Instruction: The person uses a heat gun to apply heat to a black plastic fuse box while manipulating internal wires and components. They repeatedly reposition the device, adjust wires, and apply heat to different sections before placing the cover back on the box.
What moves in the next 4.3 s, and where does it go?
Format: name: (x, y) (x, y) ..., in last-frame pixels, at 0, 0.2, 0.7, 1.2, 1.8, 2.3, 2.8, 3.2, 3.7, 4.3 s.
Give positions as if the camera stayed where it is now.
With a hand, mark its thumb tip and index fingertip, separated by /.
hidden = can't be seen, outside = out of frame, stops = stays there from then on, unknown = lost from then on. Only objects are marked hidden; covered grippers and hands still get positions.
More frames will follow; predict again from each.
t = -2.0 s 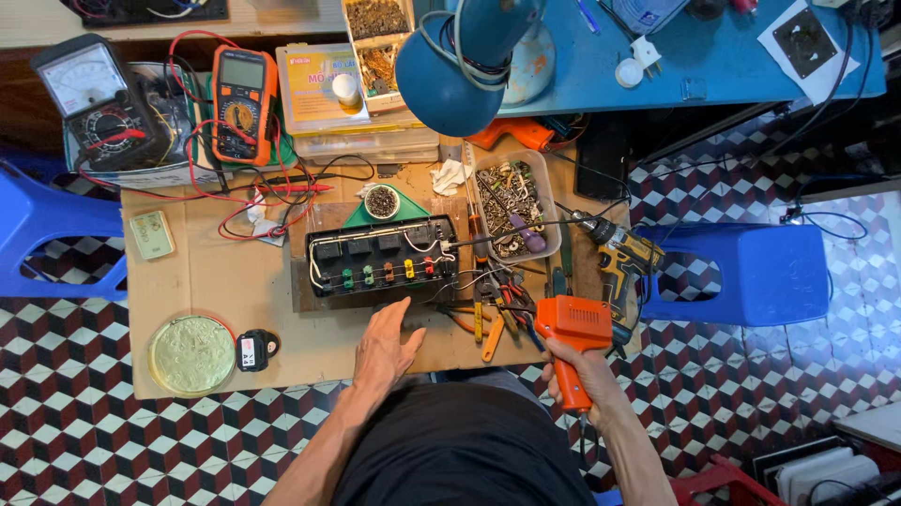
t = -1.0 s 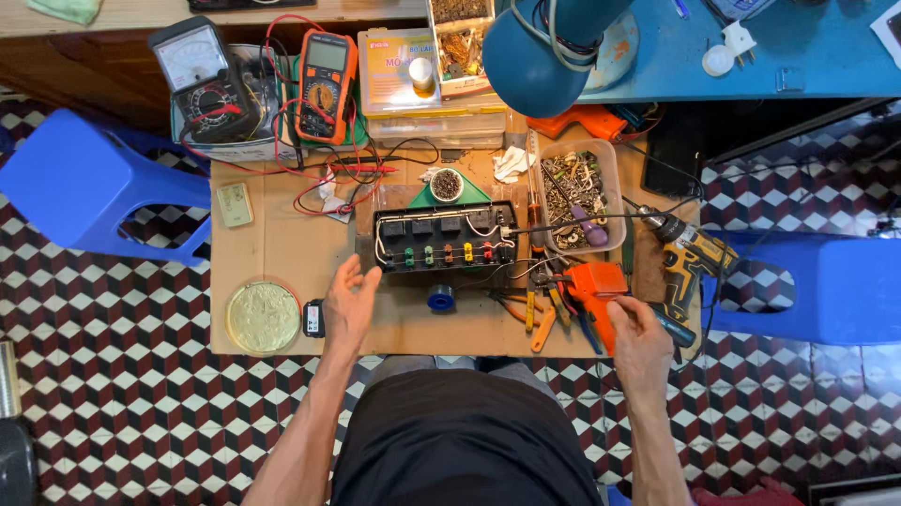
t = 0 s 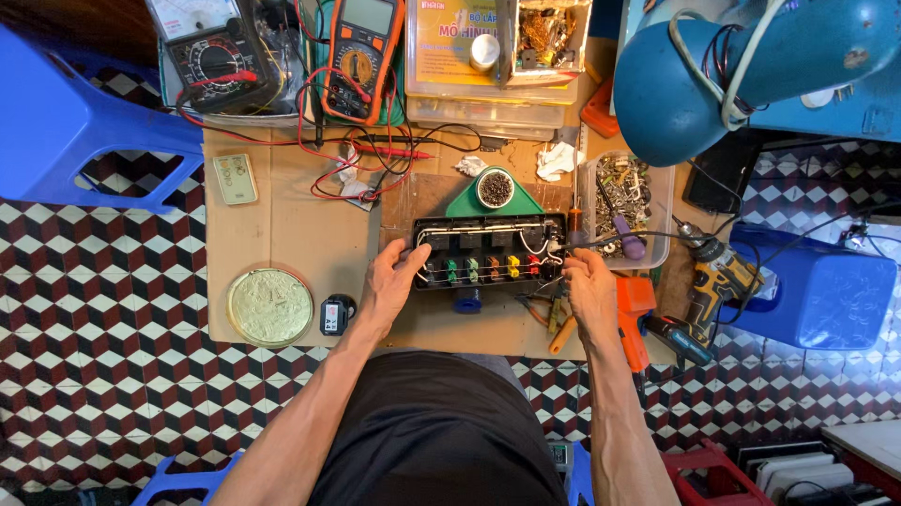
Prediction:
black plastic fuse box: (489, 253) (494, 257) (508, 265) (507, 264) (490, 266) (482, 262) (483, 258) (484, 278) (504, 285) (551, 324)
left hand: (428, 248)/(420, 246) (435, 256)/(427, 248) (478, 275)/(465, 257) (493, 269)/(473, 235) (440, 303)/(440, 274) (423, 301)/(425, 274) (425, 294)/(426, 271) (438, 319)/(437, 283) (475, 343)/(466, 296) (563, 207)/(558, 206)
right hand: (575, 271)/(576, 253) (573, 269)/(575, 251) (572, 265)/(567, 251) (561, 260)/(554, 250) (569, 259)/(571, 240) (570, 258)/(573, 239) (567, 237)/(566, 228) (558, 249)/(555, 226) (550, 306)/(543, 289) (594, 337)/(581, 310)

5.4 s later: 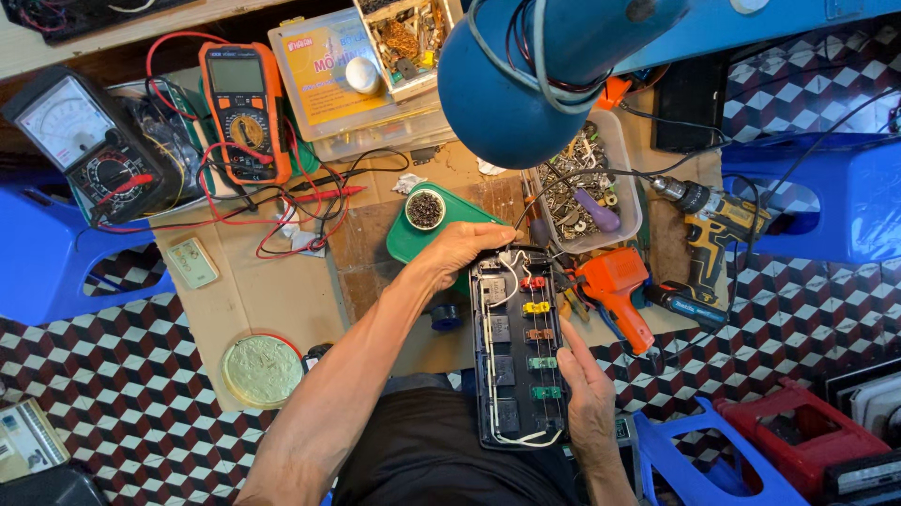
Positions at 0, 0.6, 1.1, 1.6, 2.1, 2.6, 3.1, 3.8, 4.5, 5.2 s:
black plastic fuse box: (518, 347) (513, 344) (513, 345) (515, 347) (518, 348) (496, 351) (491, 349) (477, 345) stops
left hand: (509, 234)/(516, 236) (493, 241)/(497, 234) (493, 246)/(495, 234) (505, 244)/(497, 244) (497, 234)/(498, 226) (486, 238)/(492, 230) (484, 236)/(496, 230) (477, 230)/(488, 223) (473, 231)/(484, 225) (474, 232)/(482, 227)
right hand: (563, 351)/(556, 322) (560, 342)/(554, 313) (555, 345)/(549, 314) (554, 352)/(552, 323) (557, 352)/(551, 326) (535, 359)/(535, 330) (510, 292)/(515, 271) (473, 276)/(481, 276) (475, 274)/(484, 275) (471, 258)/(486, 262)

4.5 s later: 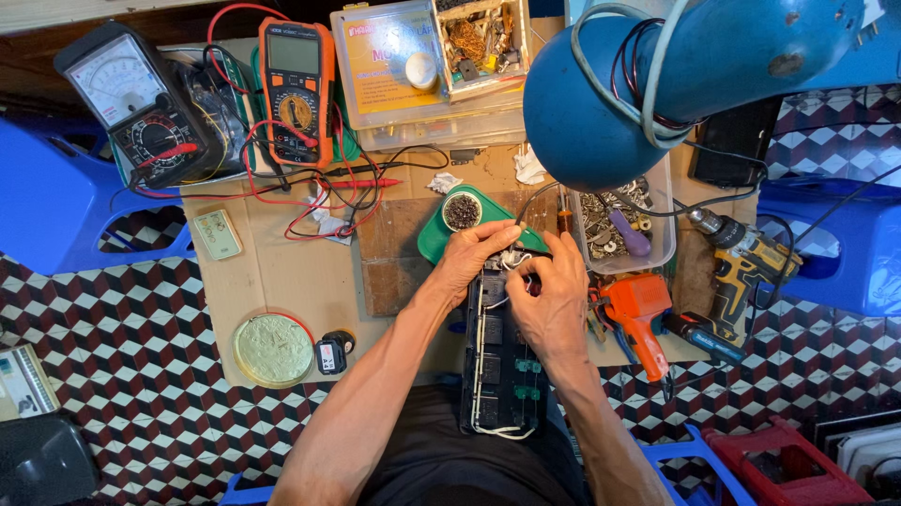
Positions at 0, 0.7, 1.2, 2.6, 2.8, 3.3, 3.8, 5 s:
orange soldering gun: (635, 306) (635, 306) (635, 306) (635, 306) (635, 306) (635, 306) (636, 298) (617, 258)
left hand: (513, 231)/(522, 226) (514, 233)/(519, 228) (513, 234)/(520, 231) (524, 258)/(519, 252) (522, 257)/(514, 251) (511, 252)/(505, 246) (504, 245)/(500, 241) (472, 261)/(467, 265)
right hand: (513, 274)/(521, 277) (508, 258)/(521, 263) (504, 259)/(526, 251) (542, 263)/(541, 254) (542, 261)/(537, 252) (525, 276)/(536, 246) (625, 340)/(661, 320) (577, 297)/(582, 278)

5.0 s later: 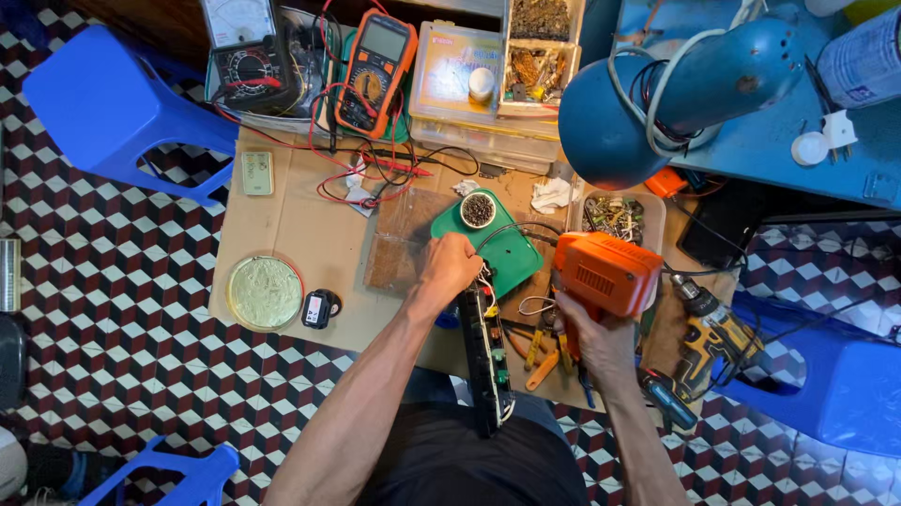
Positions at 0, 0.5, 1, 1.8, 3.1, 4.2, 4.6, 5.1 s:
orange soldering gun: (602, 280) (596, 281) (586, 295) (583, 292) (588, 295) (600, 303) stops
right hand: (560, 300)/(568, 291) (554, 293)/(557, 291) (551, 306)/(551, 306) (547, 303)/(548, 305) (552, 304)/(550, 304) (562, 312)/(564, 308) (561, 316)/(563, 310) (564, 312)/(569, 299)

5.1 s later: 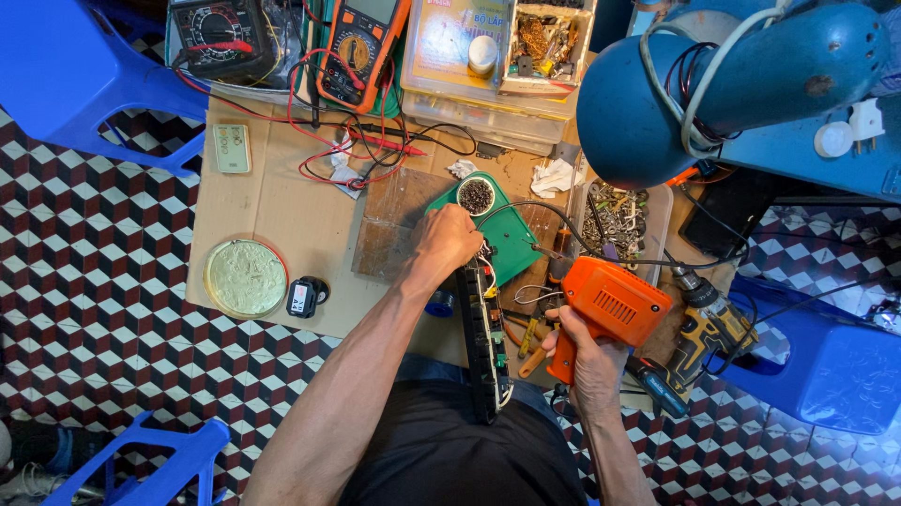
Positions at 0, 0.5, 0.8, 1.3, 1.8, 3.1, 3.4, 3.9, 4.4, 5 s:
orange soldering gun: (611, 305) (585, 285) (585, 282) (586, 284) (585, 282) (585, 284) (585, 285) (586, 285) (585, 283) (598, 297)
right hand: (567, 312)/(572, 295) (546, 295)/(548, 292) (545, 291)/(548, 289) (548, 294)/(551, 288) (547, 292)/(548, 287) (546, 295)/(548, 292) (546, 294)/(548, 291) (548, 296)/(549, 291) (545, 293)/(549, 289) (557, 309)/(560, 302)

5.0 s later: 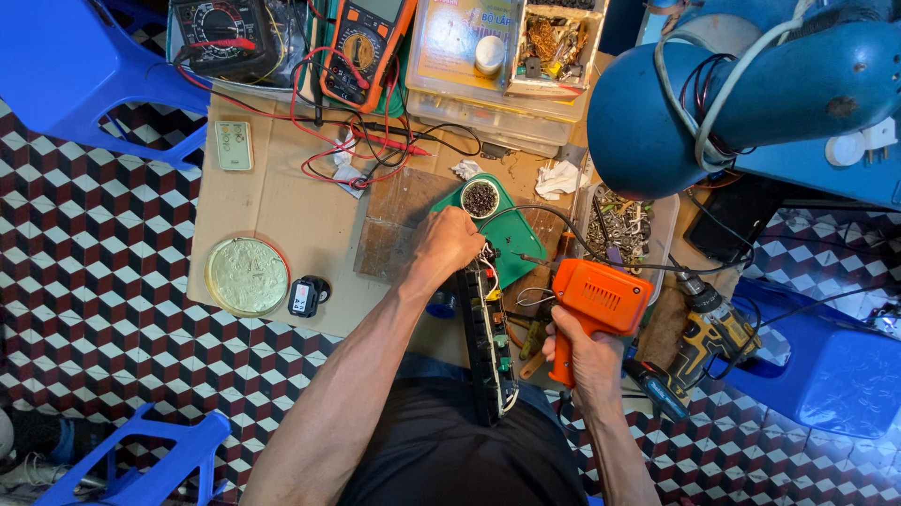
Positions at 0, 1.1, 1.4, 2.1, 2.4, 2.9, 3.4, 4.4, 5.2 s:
orange soldering gun: (598, 301) (568, 240) (569, 239) (576, 235) (578, 237) (569, 236) (606, 286) (584, 280) (602, 303)
right hand: (558, 313)/(560, 306) (525, 252)/(530, 250) (525, 255)/(529, 254) (534, 250)/(536, 255) (536, 252)/(539, 255) (527, 255)/(532, 255) (562, 296)/(563, 290) (547, 290)/(547, 285) (562, 314)/(562, 306)

